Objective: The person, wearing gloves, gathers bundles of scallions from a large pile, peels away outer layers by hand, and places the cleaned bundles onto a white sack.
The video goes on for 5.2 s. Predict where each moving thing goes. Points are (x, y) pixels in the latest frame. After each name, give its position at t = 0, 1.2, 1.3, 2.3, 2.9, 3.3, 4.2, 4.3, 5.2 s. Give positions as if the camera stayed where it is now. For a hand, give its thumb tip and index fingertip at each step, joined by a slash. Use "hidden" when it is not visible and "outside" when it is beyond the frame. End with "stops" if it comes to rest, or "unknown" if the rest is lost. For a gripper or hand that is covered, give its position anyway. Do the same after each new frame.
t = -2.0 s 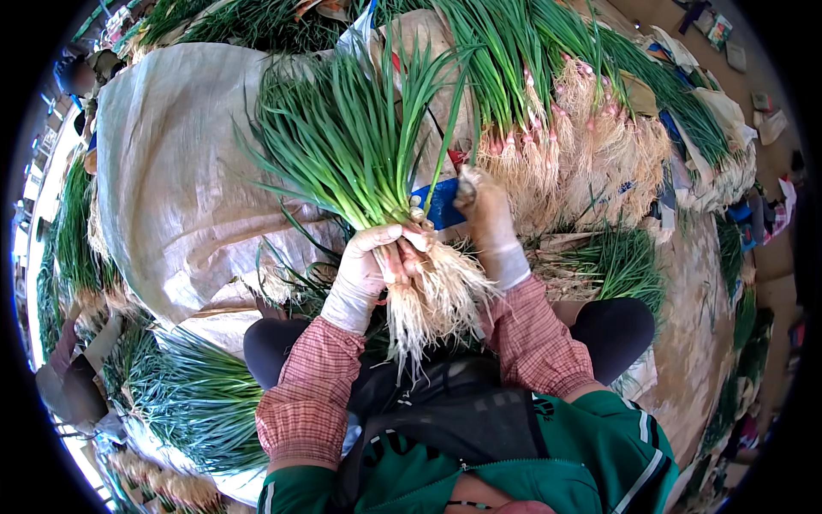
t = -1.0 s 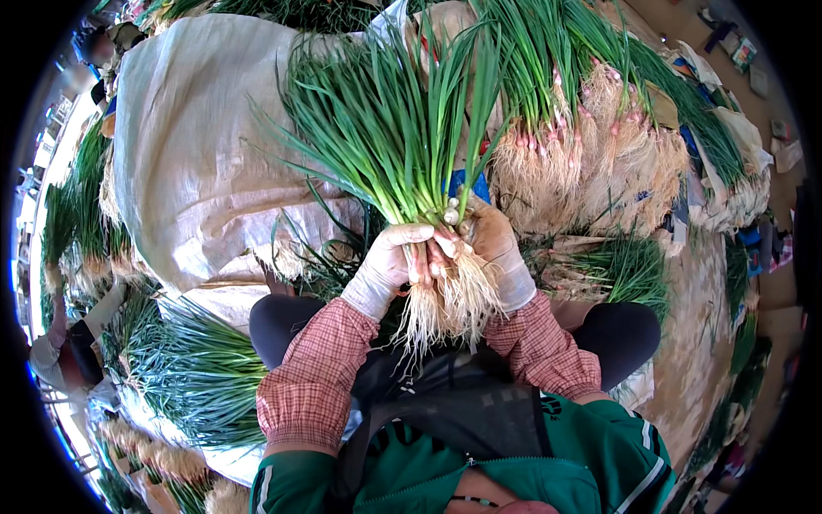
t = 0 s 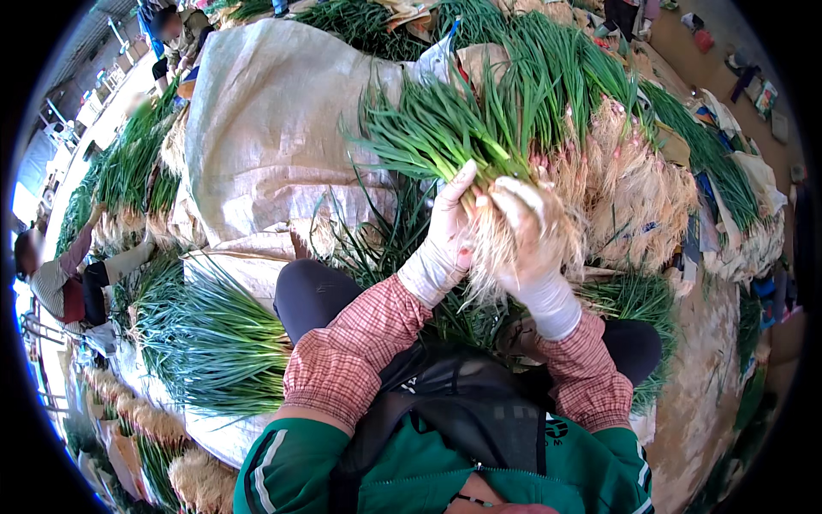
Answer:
large scallion bunch: (469, 161) (420, 67) (404, 72) (107, 335) (215, 378) (231, 384) (237, 374) (238, 375) (213, 324)
left hand: (478, 164)/(502, 157) outside outside (76, 316)/(71, 305) (263, 382)/(264, 372) (269, 382)/(268, 383) (304, 392)/(280, 400) (305, 401)/(285, 402) (262, 335)/(249, 328)
right hand: (476, 244)/(501, 187) (522, 165)/(541, 124) (482, 114)/(528, 58) (399, 283)/(391, 273) (240, 358)/(258, 357) (272, 368)/(280, 363) (294, 360)/(301, 347) (288, 358)/(298, 345) (424, 250)/(429, 227)

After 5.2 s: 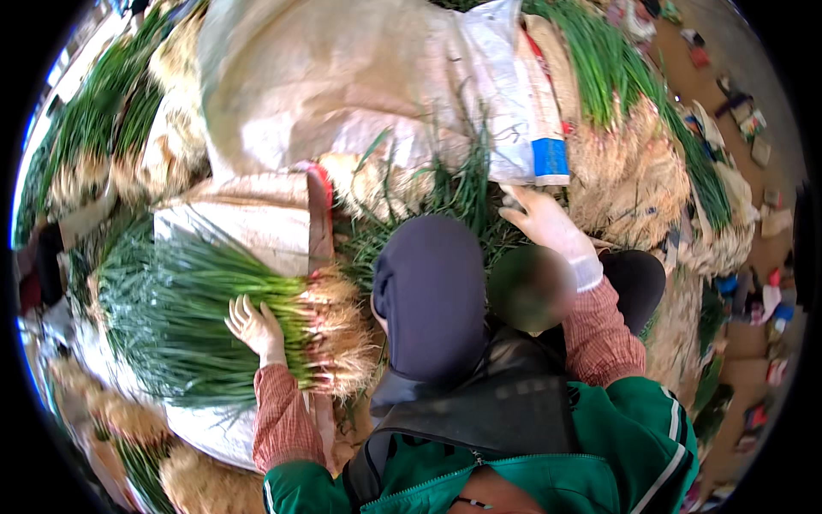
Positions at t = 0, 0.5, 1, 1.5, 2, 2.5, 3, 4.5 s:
smaller scallion bunch: hidden hidden (609, 122) (578, 146) (572, 150) (569, 141) (573, 124) (581, 125)
left hand: (261, 305)/(245, 297) (214, 290)/(197, 275) (573, 152)/(572, 159) (564, 193)/(562, 190) (566, 206)/(561, 206) (555, 165)/(561, 183) (564, 147)/(574, 159) (587, 153)/(590, 158)
right hand: (505, 205)/(504, 182) (624, 119)/(621, 112) (590, 167)/(586, 162) (571, 175)/(564, 170) (575, 157)/(569, 161) (573, 165)/(570, 162) (558, 181)/(550, 182) (614, 168)/(608, 167)

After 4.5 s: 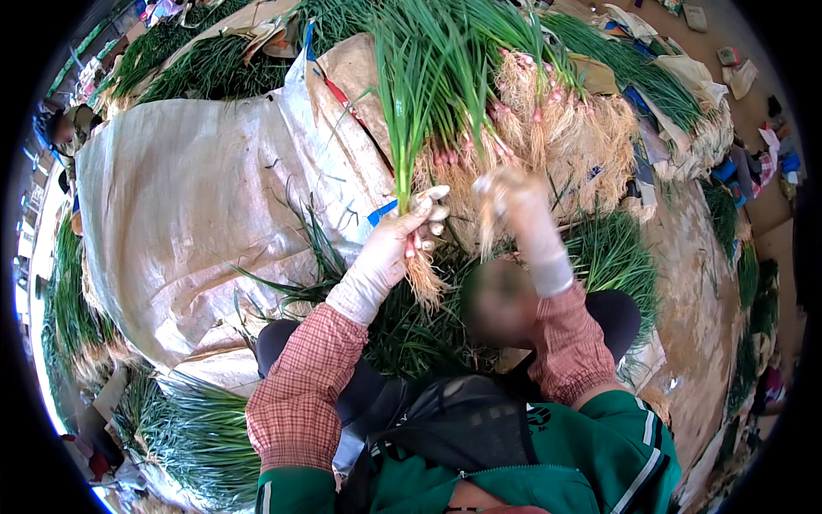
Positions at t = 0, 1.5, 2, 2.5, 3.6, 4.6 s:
smaller scallion bunch: (406, 167) (403, 186) (374, 173) (413, 182) (396, 179) (388, 190)
left hand: (424, 203)/(441, 197) (423, 224)/(434, 219) (400, 196)/(409, 183) (437, 218)/(437, 214) (427, 218)/(421, 213) (417, 230)/(415, 224)
right hand: (481, 189)/(475, 190) (435, 223)/(435, 210) (574, 77)/(572, 84) (447, 222)/(451, 218) (447, 184)/(435, 181) (438, 261)/(444, 254)

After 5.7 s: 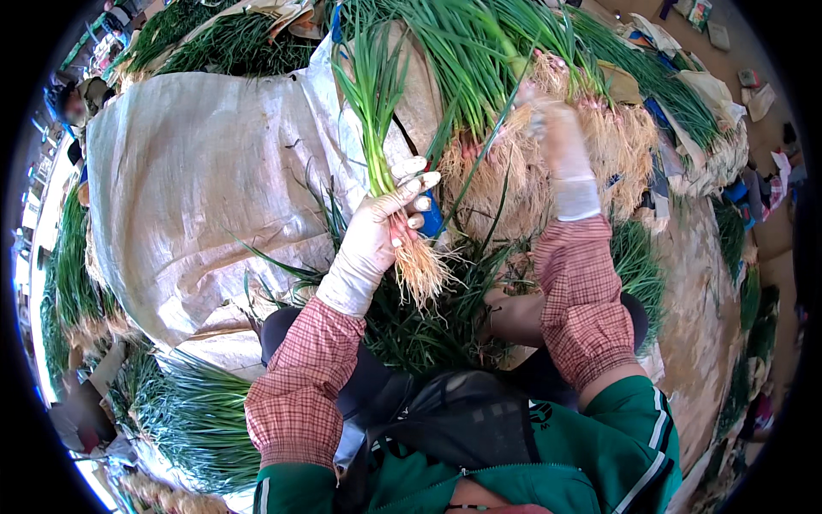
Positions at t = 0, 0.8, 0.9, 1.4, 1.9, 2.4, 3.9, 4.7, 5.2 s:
smaller scallion bunch: (379, 164) (376, 185) (379, 181) (343, 170) (378, 174) (380, 188) (397, 183) (374, 164) (390, 179)
left hand: (410, 186)/(417, 168) (405, 213)/(407, 208) (409, 217)/(409, 212) (366, 197)/(373, 189) (417, 201)/(421, 199) (415, 229)/(419, 229) (430, 216)/(436, 224) (409, 192)/(417, 187) (427, 224)/(431, 214)
right hand: (514, 107)/(508, 107) (427, 185)/(419, 192) (418, 178)/(405, 190) (439, 277)/(431, 273) (460, 182)/(469, 184) (418, 192)/(407, 190) (454, 217)/(464, 204) (609, 72)/(609, 64) (510, 119)/(512, 117)

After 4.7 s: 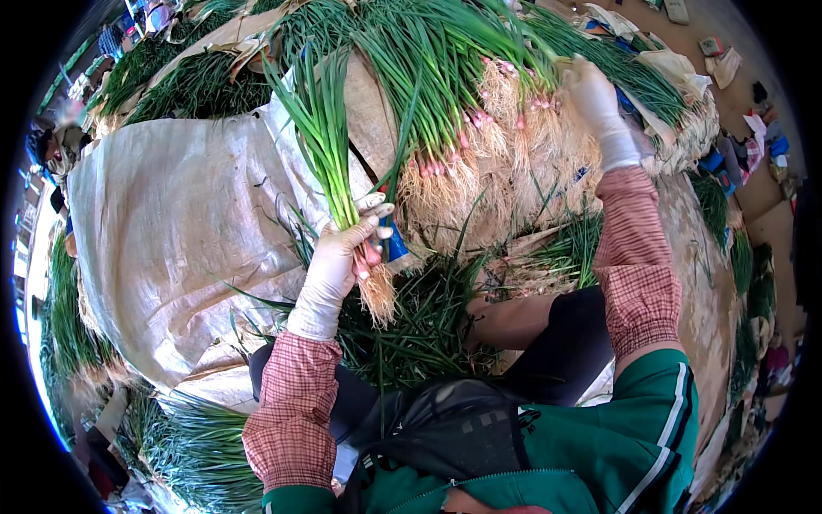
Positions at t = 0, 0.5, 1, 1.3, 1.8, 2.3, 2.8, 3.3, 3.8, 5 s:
smaller scallion bunch: (337, 193) (352, 206) (369, 219) (349, 209) (356, 204) (342, 213) (316, 214) (363, 218) (352, 227) (331, 242)
left hand: (372, 216)/(381, 210) (392, 245)/(397, 234) (403, 246)/(409, 251) (379, 234)/(384, 248) (389, 222)/(390, 218) (368, 223)/(379, 244) (327, 219)/(344, 220) (402, 246)/(395, 252) (367, 253)/(379, 243) (371, 262)/(374, 262)
right hand: (563, 67)/(562, 58) (468, 130)/(470, 127) (410, 213)/(395, 215) (424, 212)/(413, 213) (402, 234)/(402, 222) (402, 248)/(403, 254) (430, 179)/(430, 183) (401, 234)/(403, 233) (448, 246)/(442, 239) (393, 225)/(382, 231)

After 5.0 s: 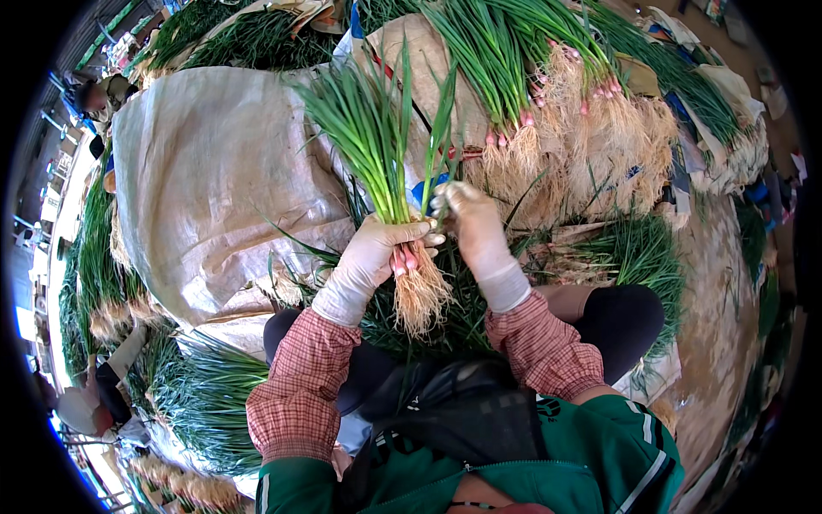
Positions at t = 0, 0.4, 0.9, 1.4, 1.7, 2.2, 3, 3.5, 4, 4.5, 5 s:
smaller scallion bunch: (390, 193) (387, 191) (415, 190) (395, 186) (398, 177) (412, 186) (404, 170) (418, 184) (405, 186) (415, 180) (430, 185)
left hand: (427, 219)/(430, 219) (411, 208)/(428, 194) (450, 225)/(453, 216) (417, 191)/(439, 182) (433, 199)/(441, 192) (446, 213)/(451, 209) (416, 187)/(436, 176) (445, 211)/(447, 208) (413, 209)/(419, 206) (429, 196)/(447, 183) (458, 208)/(463, 205)
right hand: (452, 188)/(441, 192) (501, 153)/(496, 148) (454, 186)/(450, 189) (505, 124)/(497, 133) (473, 174)/(486, 178) (471, 170)/(448, 172) (498, 138)/(500, 143) (454, 185)/(449, 185) (450, 187)/(439, 180) (540, 128)/(539, 127) (469, 185)/(472, 191)

